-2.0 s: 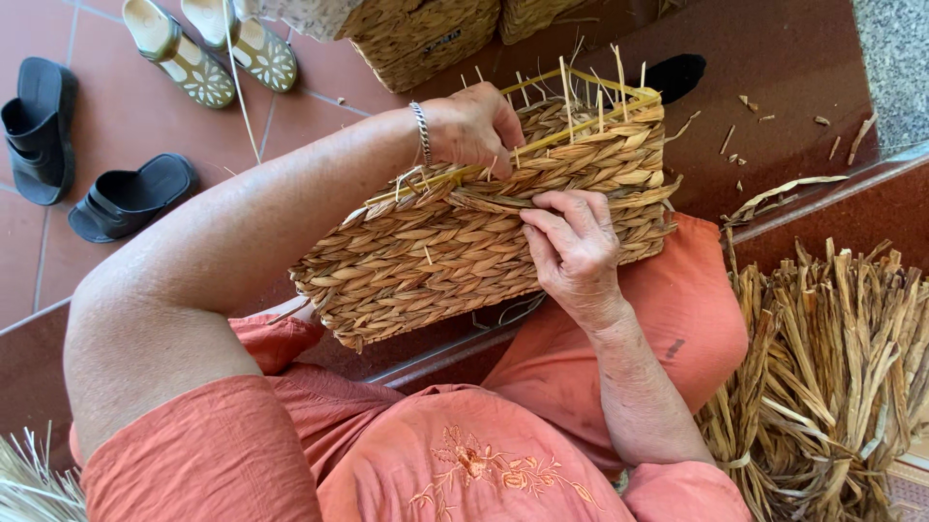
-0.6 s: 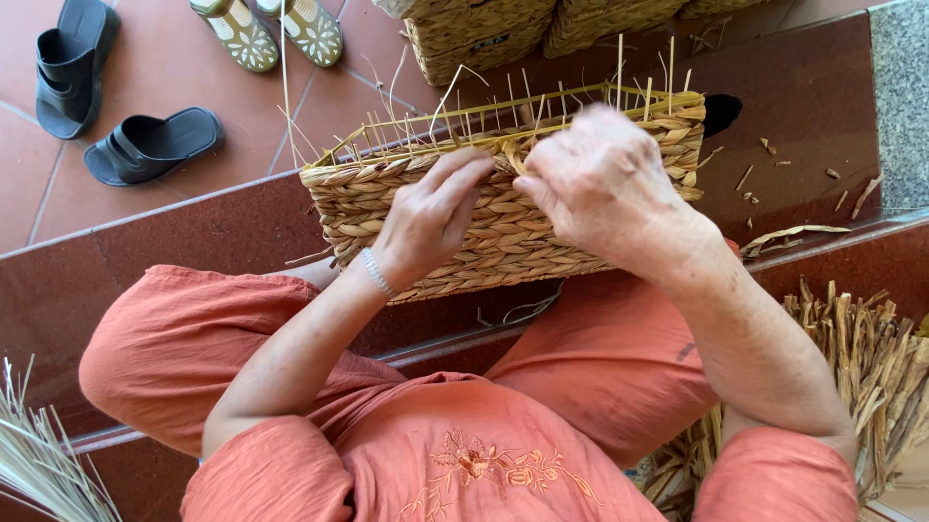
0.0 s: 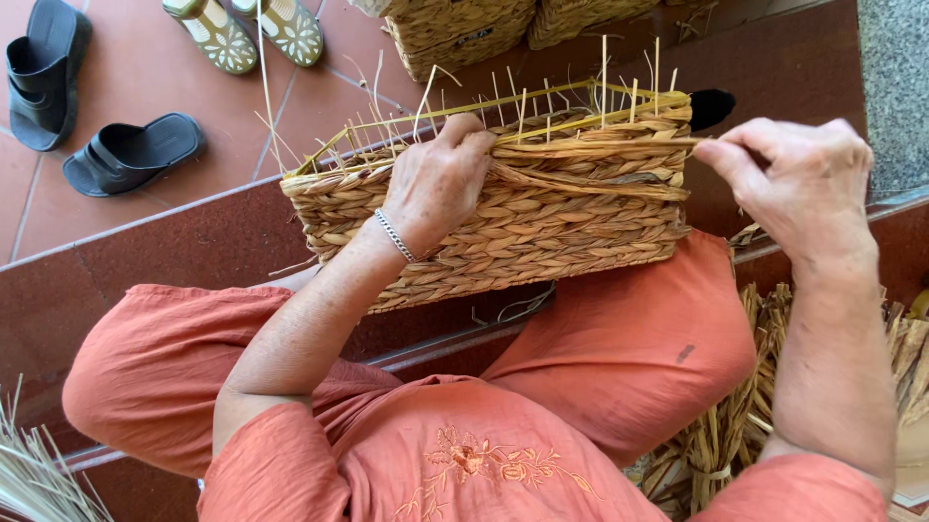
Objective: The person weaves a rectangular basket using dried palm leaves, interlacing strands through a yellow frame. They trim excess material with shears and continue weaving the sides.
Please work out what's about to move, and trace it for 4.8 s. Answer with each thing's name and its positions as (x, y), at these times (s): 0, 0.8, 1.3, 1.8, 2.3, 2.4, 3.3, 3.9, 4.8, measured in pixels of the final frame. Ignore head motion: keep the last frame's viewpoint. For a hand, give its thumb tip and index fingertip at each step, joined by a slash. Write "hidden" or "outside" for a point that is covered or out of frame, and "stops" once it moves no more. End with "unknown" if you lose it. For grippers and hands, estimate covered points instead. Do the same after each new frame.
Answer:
dried palm leaf weaving strands: (588, 160) (581, 151) (589, 139) (575, 142) (589, 142) (591, 136) (596, 158) (610, 142) (621, 136)
left hand: (487, 156)/(490, 136) (500, 182)/(517, 141) (499, 157)/(495, 151) (494, 126)/(511, 92) (520, 168)/(539, 123) (548, 159)/(538, 130) (526, 128)/(525, 110) (537, 156)/(560, 124) (556, 129)/(562, 130)
right hand: (705, 152)/(724, 153) (542, 151)/(548, 139) (522, 129)/(562, 120) (578, 143)/(597, 136) (564, 132)/(571, 120) (565, 110)/(569, 101) (599, 145)/(613, 143) (608, 144)/(610, 130) (605, 146)/(624, 132)

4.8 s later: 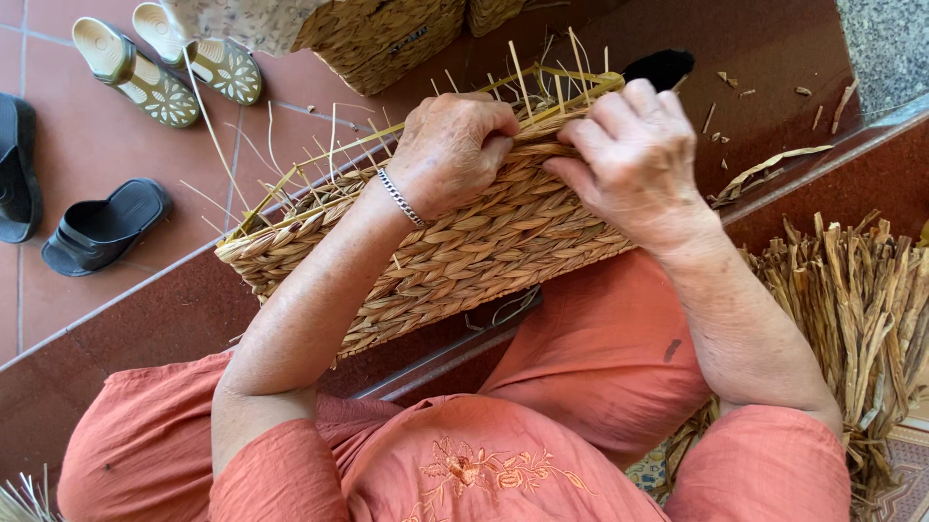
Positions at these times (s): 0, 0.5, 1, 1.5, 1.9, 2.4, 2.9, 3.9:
rectangular woven basket with yellow frame: (438, 225) (438, 225) (439, 216) (439, 213) (441, 212) (438, 213) (445, 223) (395, 273)
dried palm leaf weaving strands: (573, 133) (571, 132) (606, 122) (597, 124) (606, 115) (590, 131) (606, 128) (518, 259)
left hand: (504, 138)/(511, 137) (503, 137)/(510, 138) (516, 125)/(526, 104) (541, 149)/(529, 129) (530, 153)/(518, 145) (489, 145)/(473, 114) (291, 252)/(254, 234) (470, 221)/(465, 217)
right hand: (559, 146)/(576, 129) (574, 170)/(577, 154) (589, 119)/(597, 110) (566, 96)/(570, 86) (547, 111)/(585, 94) (592, 123)/(628, 126) (606, 114)/(636, 115) (547, 249)/(573, 250)

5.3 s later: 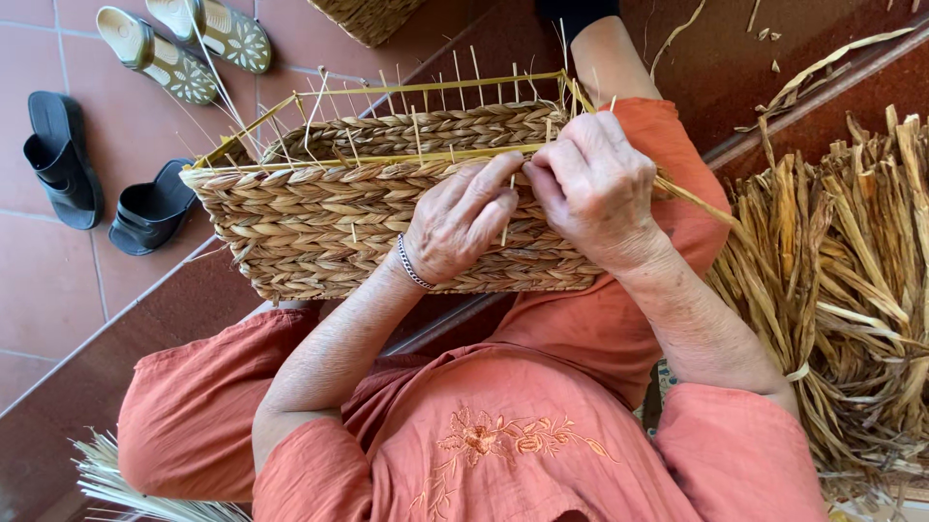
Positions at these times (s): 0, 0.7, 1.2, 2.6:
dried palm leaf weaving strands: (610, 167) (603, 155) (620, 150) (625, 158)
left hand: (498, 207)/(502, 193) (515, 146)/(528, 113) (551, 177)/(547, 145) (543, 127)/(546, 115)
right hand: (533, 165)/(547, 163) (562, 200)/(573, 187) (568, 140)/(578, 125) (600, 192)/(625, 160)

